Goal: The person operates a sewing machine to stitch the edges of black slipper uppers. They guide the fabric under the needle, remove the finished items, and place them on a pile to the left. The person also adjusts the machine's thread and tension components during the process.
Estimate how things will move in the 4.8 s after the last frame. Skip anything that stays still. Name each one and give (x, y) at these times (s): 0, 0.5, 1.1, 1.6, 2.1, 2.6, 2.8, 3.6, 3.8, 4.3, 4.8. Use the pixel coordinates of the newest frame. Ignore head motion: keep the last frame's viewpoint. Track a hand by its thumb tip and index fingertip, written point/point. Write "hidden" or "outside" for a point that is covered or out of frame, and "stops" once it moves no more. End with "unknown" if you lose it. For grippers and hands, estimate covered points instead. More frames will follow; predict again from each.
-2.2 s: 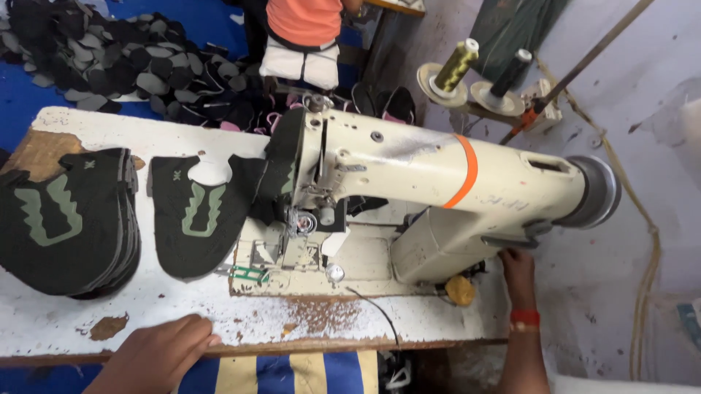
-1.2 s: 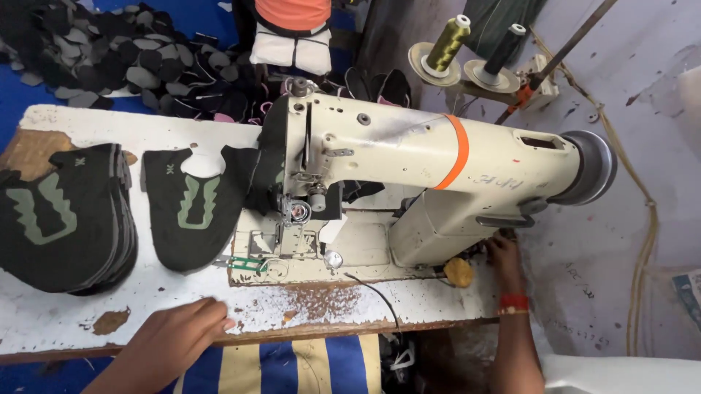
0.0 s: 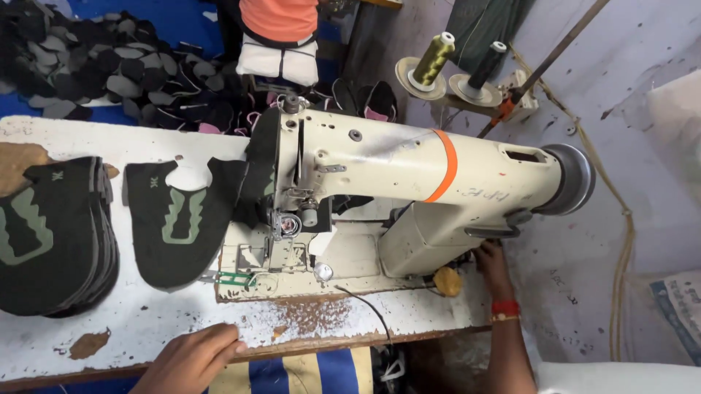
left hand: (244, 348)/(239, 340) (247, 359)/(237, 360) (259, 353)/(251, 352) (270, 348)/(262, 344) (268, 354)/(268, 336) (284, 350)/(279, 344) (290, 349)/(284, 341) (219, 323)/(213, 320) (222, 323)/(216, 319) (222, 324)/(214, 323) (222, 331)/(214, 328)
right hand: (475, 246)/(471, 248) (475, 250)/(470, 249) (475, 238)/(472, 228) (475, 243)/(474, 230) (476, 246)/(475, 242) (480, 239)/(479, 230) (473, 236)/(469, 236) (487, 229)/(481, 219) (488, 224)/(483, 215) (482, 231)/(482, 221) (483, 236)/(483, 227)

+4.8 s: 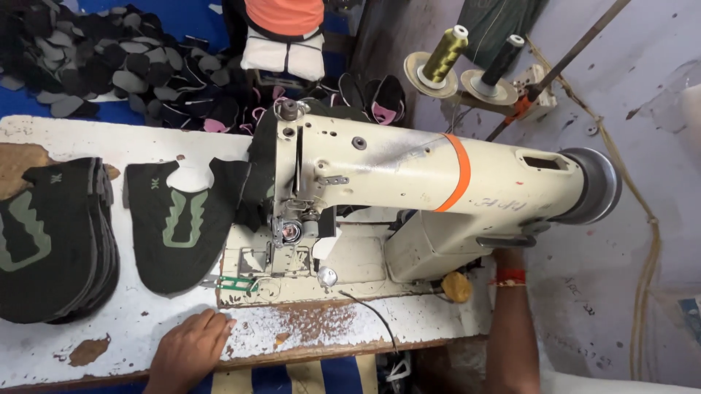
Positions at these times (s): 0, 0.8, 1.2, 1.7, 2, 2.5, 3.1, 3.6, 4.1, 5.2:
left hand: (229, 325)/(222, 321) (229, 316)/(220, 315) (229, 317)/(219, 316) (228, 317)/(220, 313) (229, 317)/(221, 315) (227, 317)/(220, 316) (228, 314)/(220, 314) (228, 315)/(219, 315) (224, 316)/(215, 315) (229, 310)/(221, 308)
right hand: (496, 226)/(497, 216) (496, 220)/(491, 213) (493, 224)/(493, 213) (489, 231)/(490, 216) (499, 226)/(497, 212) (511, 226)/(502, 214) (503, 218)/(496, 206) (503, 227)/(498, 214) (520, 236)/(509, 221) (470, 237)/(475, 222)

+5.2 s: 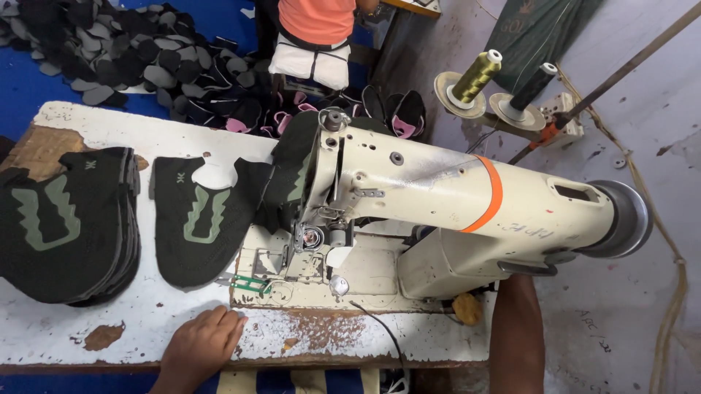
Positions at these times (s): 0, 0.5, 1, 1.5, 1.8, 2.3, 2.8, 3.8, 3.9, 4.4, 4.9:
small metal bobbin: hidden hidden hidden hidden hidden hidden hidden hidden hidden (330, 352) (338, 243)
left hand: (241, 324)/(233, 321) (242, 325)/(234, 322) (244, 327)/(237, 322) (246, 328)/(238, 325) (242, 332)/(235, 328) (235, 367)/(226, 368) outside/(104, 386) (314, 346)/(346, 357) (319, 356)/(348, 368) (270, 350)/(310, 342) outside
right hand: (483, 267)/(489, 252) (479, 284)/(485, 269) (485, 261)/(488, 247) (496, 268)/(496, 255) (491, 265)/(493, 251) (490, 295)/(489, 277) (485, 307)/(484, 296) (312, 383)/(321, 367) (317, 383)/(325, 366) (331, 355)/(324, 348) (335, 258)/(340, 242)

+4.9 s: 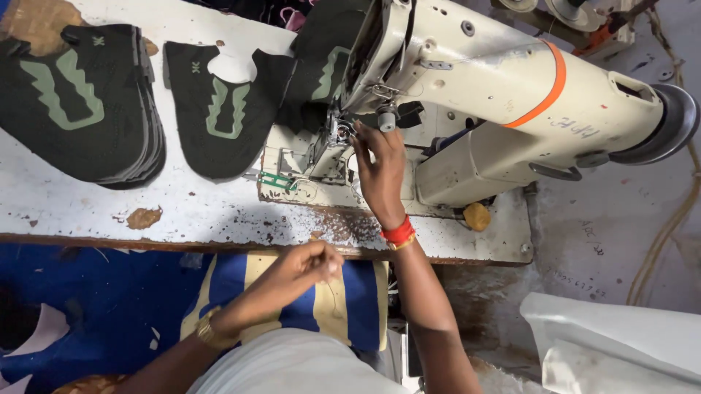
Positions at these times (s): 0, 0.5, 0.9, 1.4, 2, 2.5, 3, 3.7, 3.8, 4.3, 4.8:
shiny metal bobbin cover cap: (357, 188) (357, 188) (357, 188) hidden hidden (361, 181) (372, 170) (341, 130) (340, 132) (345, 133) hidden
small metal bobbin: (353, 130) (342, 130) stops
left hand: (335, 266)/(339, 265) (348, 180)/(336, 177) (327, 190)/(321, 188) (350, 185)/(352, 155) (339, 138)/(322, 156) (300, 200)/(292, 175) (293, 211)/(285, 188) stops
right hand: (352, 140)/(358, 124) (364, 140)/(364, 133) (334, 210)/(328, 207) (353, 225)/(350, 224) (347, 179)/(346, 182) (361, 199)/(359, 182) (383, 164)/(377, 169) (353, 132)/(348, 126) (353, 129)/(347, 122) (323, 149)/(320, 145) (378, 163)/(375, 164)

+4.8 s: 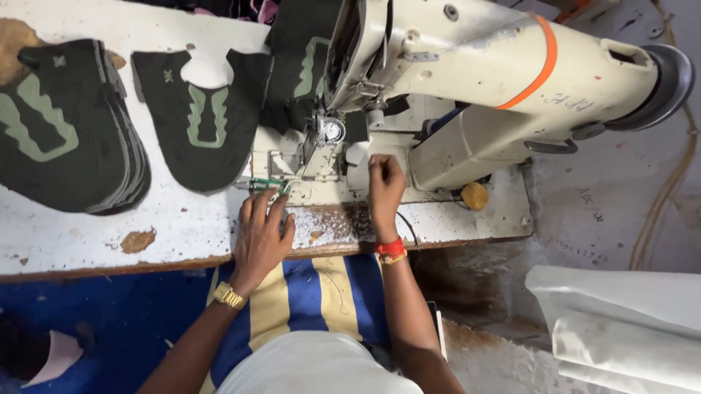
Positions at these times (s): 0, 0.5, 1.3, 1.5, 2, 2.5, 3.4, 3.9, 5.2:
black slipper upper with green pattern: (205, 124) (205, 124) (205, 124) (205, 124) (205, 124) (205, 124) (200, 132) (225, 170) (276, 198)
shiny metal bobbin cover cap: hidden hidden (400, 149) (361, 128) (334, 130) (332, 128) stops
left hand: (290, 215)/(282, 196) (291, 215)/(282, 194) (292, 219)/(284, 199) (289, 221)/(283, 199) (288, 219)/(283, 198) (289, 217)/(283, 197) (250, 102)/(225, 62) (247, 154)/(237, 87) (288, 158)/(290, 124)
right hand: (376, 159)/(373, 160) (362, 143)/(360, 132) (404, 146)/(405, 137) (372, 132)/(369, 120) (348, 131)/(342, 118) (346, 140)/(344, 126) (340, 245)/(336, 234) (319, 237)/(310, 227) (365, 189)/(355, 178)

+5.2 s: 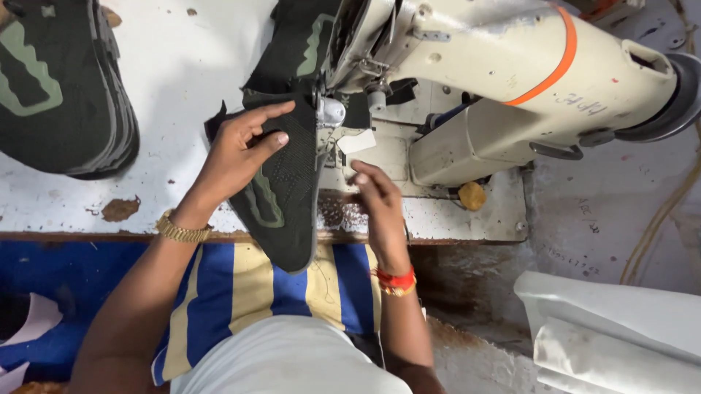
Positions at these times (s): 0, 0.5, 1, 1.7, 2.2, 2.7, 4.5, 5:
black slipper upper with green pattern: (272, 181) (268, 180) (268, 200) (271, 182) (266, 176) (261, 158) (224, 70) (201, 118)
left hand: (286, 139)/(290, 104) (283, 145)/(280, 103) (286, 182)/(289, 131) (294, 146)/(301, 101) (291, 135)/(300, 91) (291, 115)/(301, 69) (219, 28)/(206, 12) (200, 131)/(203, 90)
right hand: (363, 178)/(354, 166) (302, 197)/(298, 185) (304, 196)/(295, 198) (327, 180)/(318, 167) (323, 165)/(314, 140) (337, 168)/(329, 160) (296, 124)/(288, 137) (295, 125)/(288, 135)

